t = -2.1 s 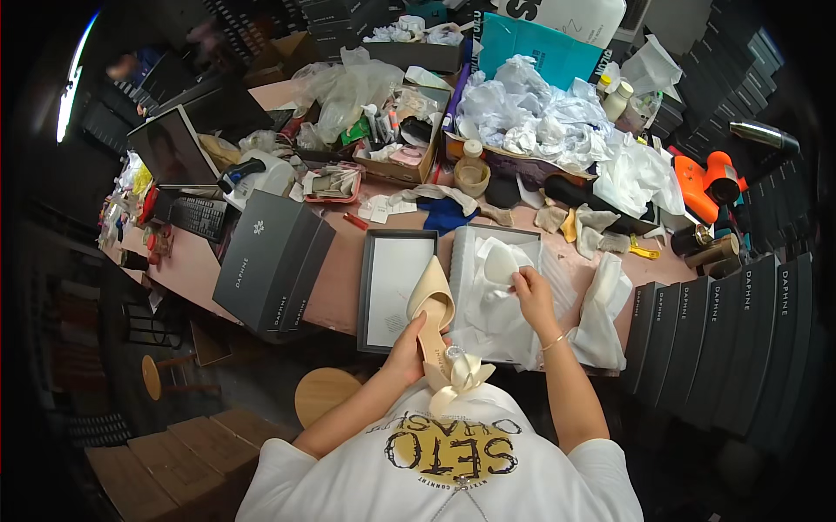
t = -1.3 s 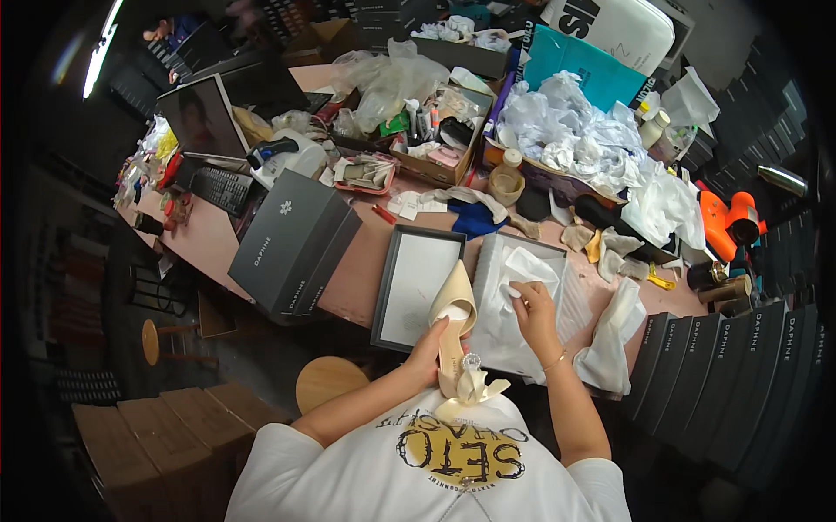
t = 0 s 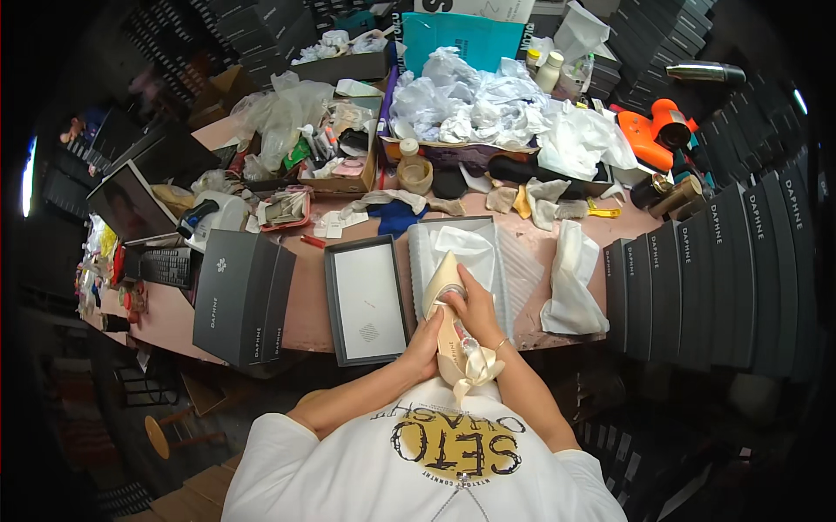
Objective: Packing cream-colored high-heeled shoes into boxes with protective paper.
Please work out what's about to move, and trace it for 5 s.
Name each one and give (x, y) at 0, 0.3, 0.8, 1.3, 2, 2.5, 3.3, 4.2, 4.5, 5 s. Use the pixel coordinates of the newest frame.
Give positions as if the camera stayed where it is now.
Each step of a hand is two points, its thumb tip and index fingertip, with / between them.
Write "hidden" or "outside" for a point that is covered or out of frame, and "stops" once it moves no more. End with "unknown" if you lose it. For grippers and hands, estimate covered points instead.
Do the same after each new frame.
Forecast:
cream high-heeled shoe with bow: (451, 320) (451, 293) (468, 285) (476, 293) stops
cream high-heeled shoe with bow: (572, 282) (572, 282) (572, 282) (561, 271) (425, 279) (488, 246) (404, 318) (420, 327) (406, 326) (421, 329)
white translucent shoe bag: (573, 279) (573, 279) (573, 279) (561, 267) (399, 321) (351, 277) (371, 271) stops
white toe insert: hidden hidden hidden hidden hidden hidden (396, 299) hidden hidden (465, 242)
clear plastic shoe support: (451, 294) (458, 282) (470, 264) (477, 277) stops
left hand: (440, 308)/(459, 312) (448, 271)/(470, 274) (449, 275)/(455, 276) (473, 323)/(454, 278) (364, 287)/(397, 289) (287, 271)/(298, 261) (378, 295)/(418, 297) (389, 302)/(421, 302) (376, 304)/(411, 307) (393, 293)/(420, 295)
right hand: (448, 300)/(464, 268) (513, 300)/(527, 262) (492, 348)/(510, 307) (554, 291)/(553, 290) (424, 341)/(421, 318) (510, 273)/(525, 272) (399, 321)/(403, 295) (419, 318)/(417, 310) (446, 308)/(452, 299) (385, 303)/(402, 306)

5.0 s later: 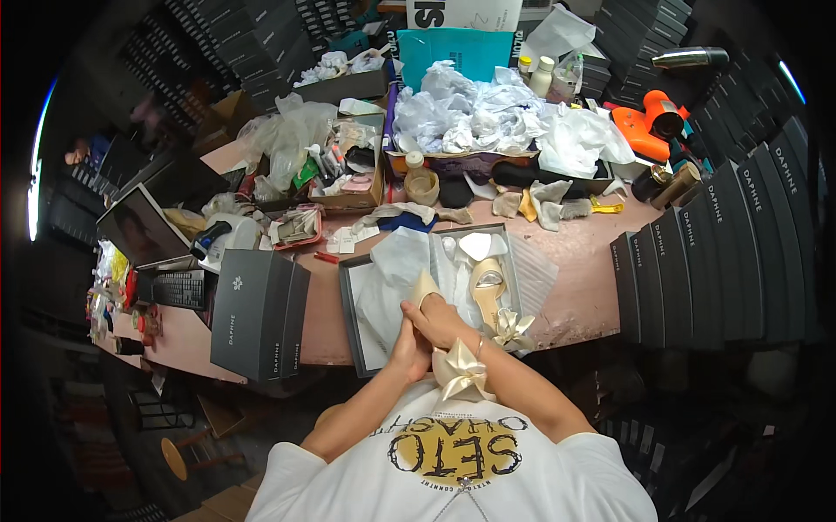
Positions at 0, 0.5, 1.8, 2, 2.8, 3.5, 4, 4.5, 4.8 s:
cream high-heeled shoe with bow: (438, 333) (439, 343) (441, 313) (440, 311) (440, 335) (445, 330) (445, 328) (451, 330) (433, 331)
white toe insert: (475, 244) (475, 244) (475, 244) (475, 244) (473, 241) (438, 309) (439, 312) (444, 303) (424, 315)
left hand: (408, 300)/(434, 301) (411, 272)/(415, 270) (412, 295)/(443, 292) (409, 292)/(445, 292) (410, 317)/(448, 316) (442, 321)/(449, 315) (431, 308)/(448, 309) (444, 305)/(459, 309) (415, 320)/(443, 324)
right hand: (401, 309)/(418, 313) (395, 326)/(404, 305) (434, 319)/(441, 304) (436, 320)/(437, 306) (470, 258)/(472, 245) (486, 278)/(483, 266) (462, 311)/(451, 299) (455, 302)/(443, 284) (451, 286)/(443, 251)

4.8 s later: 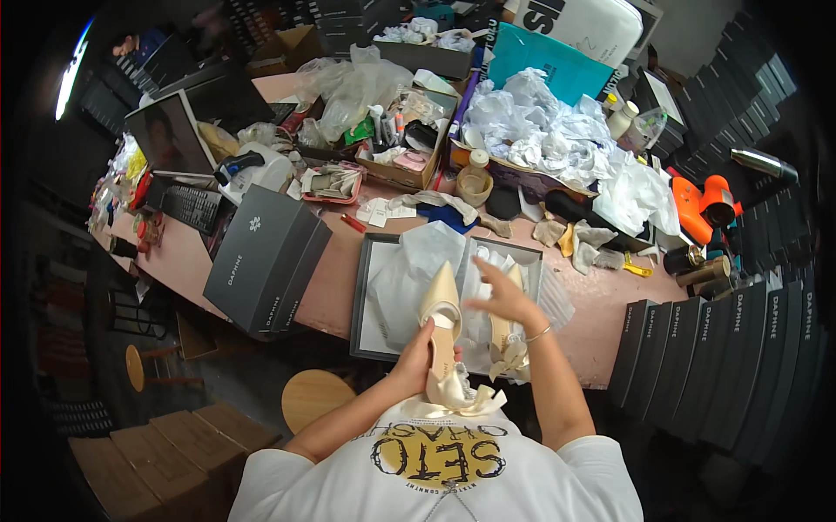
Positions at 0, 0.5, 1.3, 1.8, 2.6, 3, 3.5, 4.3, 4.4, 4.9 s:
cream high-heeled shoe with bow: (504, 326) (504, 326) (504, 326) (504, 326) (504, 326) (504, 326) (533, 300) (512, 362) stops
cream high-heeled shoe with bow: (441, 334) (442, 328) (460, 328) (485, 372) (528, 372) (580, 414) (583, 362) (551, 366) stops
clear plastic shoe support: hidden hidden (462, 319) (495, 353) (534, 343) (577, 384) hidden hidden hidden hidden
left hand: (428, 319)/(453, 330) (429, 308)/(454, 322) (451, 305)/(466, 303) (492, 363)/(498, 369) (525, 356)/(541, 356) (486, 338)/(503, 323) (517, 334)/(526, 326) (512, 390)/(521, 386) (511, 386)/(520, 382) (508, 389)/(517, 379)
right hand: (474, 296)/(477, 258) (491, 271)/(493, 253) (468, 319)/(477, 315) (493, 356)/(528, 326) (525, 399)/(529, 382) (556, 415)/(572, 400) (583, 379)/(574, 373) (560, 380)/(546, 372) (561, 380)/(546, 371) (552, 395)/(543, 396)

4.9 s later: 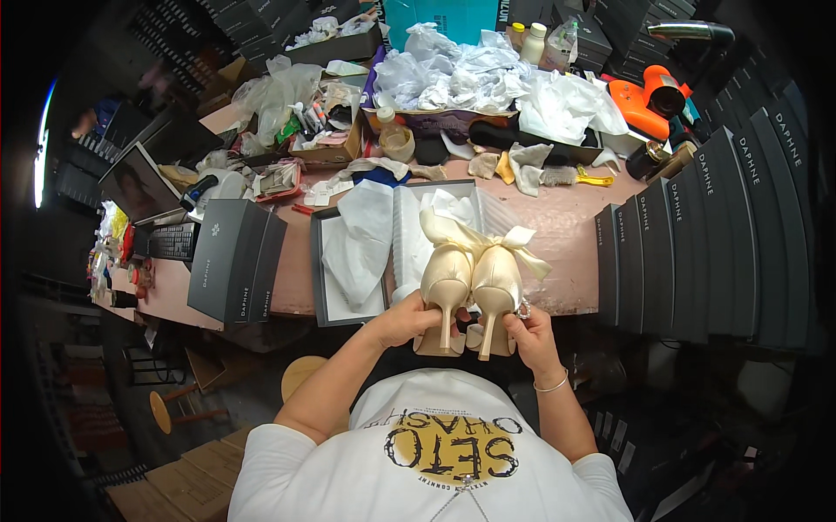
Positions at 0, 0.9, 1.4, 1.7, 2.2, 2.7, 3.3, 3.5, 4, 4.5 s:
cream high-heeled shoe with bow: (445, 284) (456, 279) (461, 287) (433, 289) (397, 330) (441, 279) (416, 317) (417, 334) (420, 273) (368, 250)
cream high-heeled shoe with bow: (495, 287) (503, 280) (508, 288) (555, 215) (551, 240) stops
white translucent shoe bag: (355, 243) (355, 243) (355, 243) (355, 243) (355, 243) (361, 243) (361, 289) (354, 277) (395, 249) (364, 246)
left hand: (453, 317)/(464, 307) (462, 308)/(474, 299) (461, 318)/(475, 311) (432, 301)/(452, 300) (420, 358)/(420, 347) (368, 188)/(362, 206) (355, 333)/(343, 324) (361, 307)/(358, 289) (395, 319)/(409, 294) (346, 298)/(343, 283)
right hand: (506, 315)/(500, 321) (505, 310)/(499, 301) (508, 317)/(505, 308) (553, 240)/(558, 235) (453, 360)/(420, 323) (498, 343)/(462, 307) (446, 311)/(416, 306) (449, 328)/(417, 322) (423, 281)/(411, 267) (363, 313)/(364, 304)

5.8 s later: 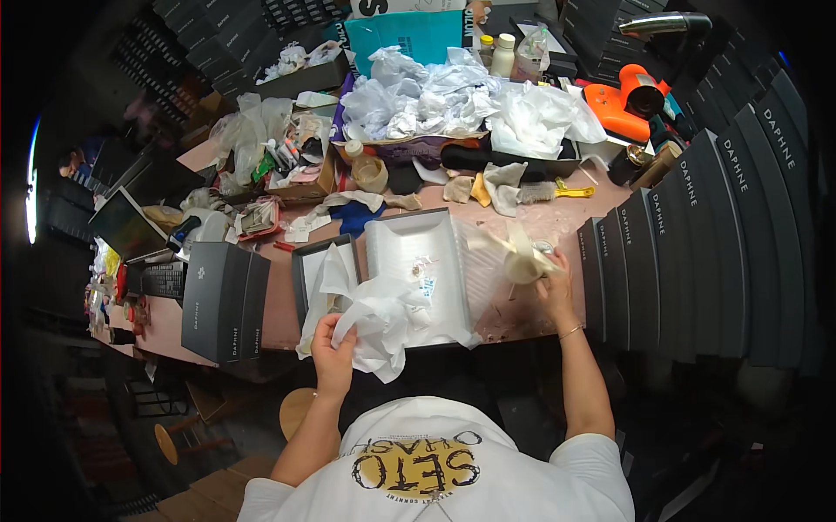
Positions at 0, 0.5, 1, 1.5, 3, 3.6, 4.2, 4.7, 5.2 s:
cream high-heeled shoe with bow: (525, 261) (520, 277) (516, 300) (477, 321) (419, 315) (561, 316) (521, 324) (510, 320) (517, 313)
white translucent shoe bag: (380, 324) (387, 330) (425, 344) (431, 348) (450, 321) (450, 313) (458, 278) (487, 278) (509, 314)
clear plastic shoe support: hidden (520, 256) hidden hidden (426, 282) hidden hidden hidden hidden
left hand: (355, 325)/(348, 318) (375, 327)/(371, 314) (406, 349)/(419, 328) (411, 358)/(429, 339) (431, 321)/(444, 329) (435, 292)/(439, 282) (420, 291)/(434, 269) (487, 346)/(511, 323) (513, 391)/(533, 376)
right hand: (533, 276)/(535, 261) (536, 300)/(545, 280) (577, 322)/(544, 311) (559, 356)/(513, 339) (443, 421)/(459, 372) (622, 364)/(581, 336) (577, 336)/(546, 322) (540, 352)/(525, 325) (518, 327)/(521, 309)

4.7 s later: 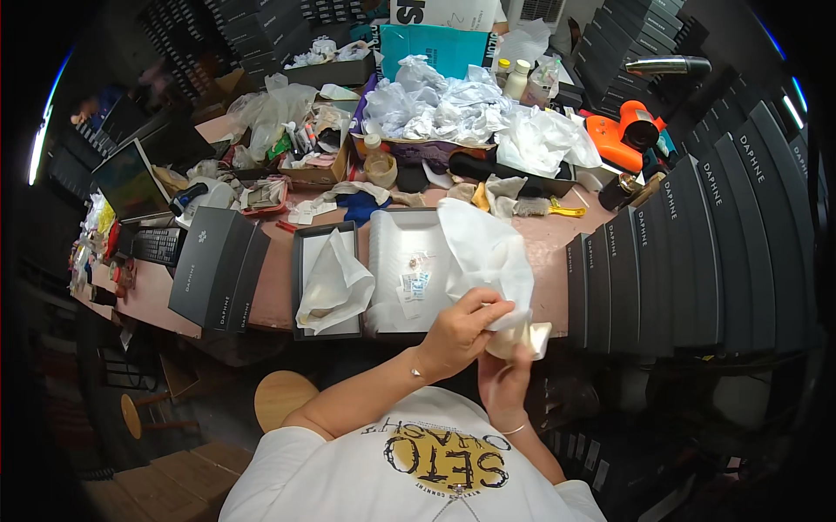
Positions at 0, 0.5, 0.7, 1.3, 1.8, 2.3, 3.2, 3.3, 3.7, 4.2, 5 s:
cream high-heeled shoe with bow: (325, 290) (325, 290) (325, 290) (325, 290) (352, 283) (391, 306) (357, 338) (353, 344) (348, 354) (375, 322) (420, 305)
cream high-heeled shoe with bow: (503, 307) (503, 312) (541, 280) (508, 273) stops
white translucent shoe bag: (333, 283) (333, 283) (333, 283) (311, 281) (350, 281) (355, 300) (355, 284) (346, 279) (363, 280) (369, 265) (383, 273)
white translucent shoe bag: (486, 265) (498, 308) (542, 280) (515, 269) stops
left hand: (483, 325)/(508, 302) (500, 377)/(522, 361) (472, 371)/(483, 342) (301, 312)/(303, 317) (327, 326)/(323, 319) (293, 302)/(305, 301) (348, 313)/(356, 304) (349, 322)/(360, 313) (349, 317)/(364, 314) (352, 309)/(341, 290) (355, 280)/(358, 263)
right hand: (530, 337)/(516, 313) (504, 325)/(507, 310) (509, 304)/(516, 294) (323, 285)/(321, 275) (343, 315)/(339, 302) (435, 331)/(421, 328) (389, 394)/(369, 355) (386, 384)/(371, 345) (389, 385)/(380, 363) (398, 373)/(388, 337) (484, 297)/(439, 298)

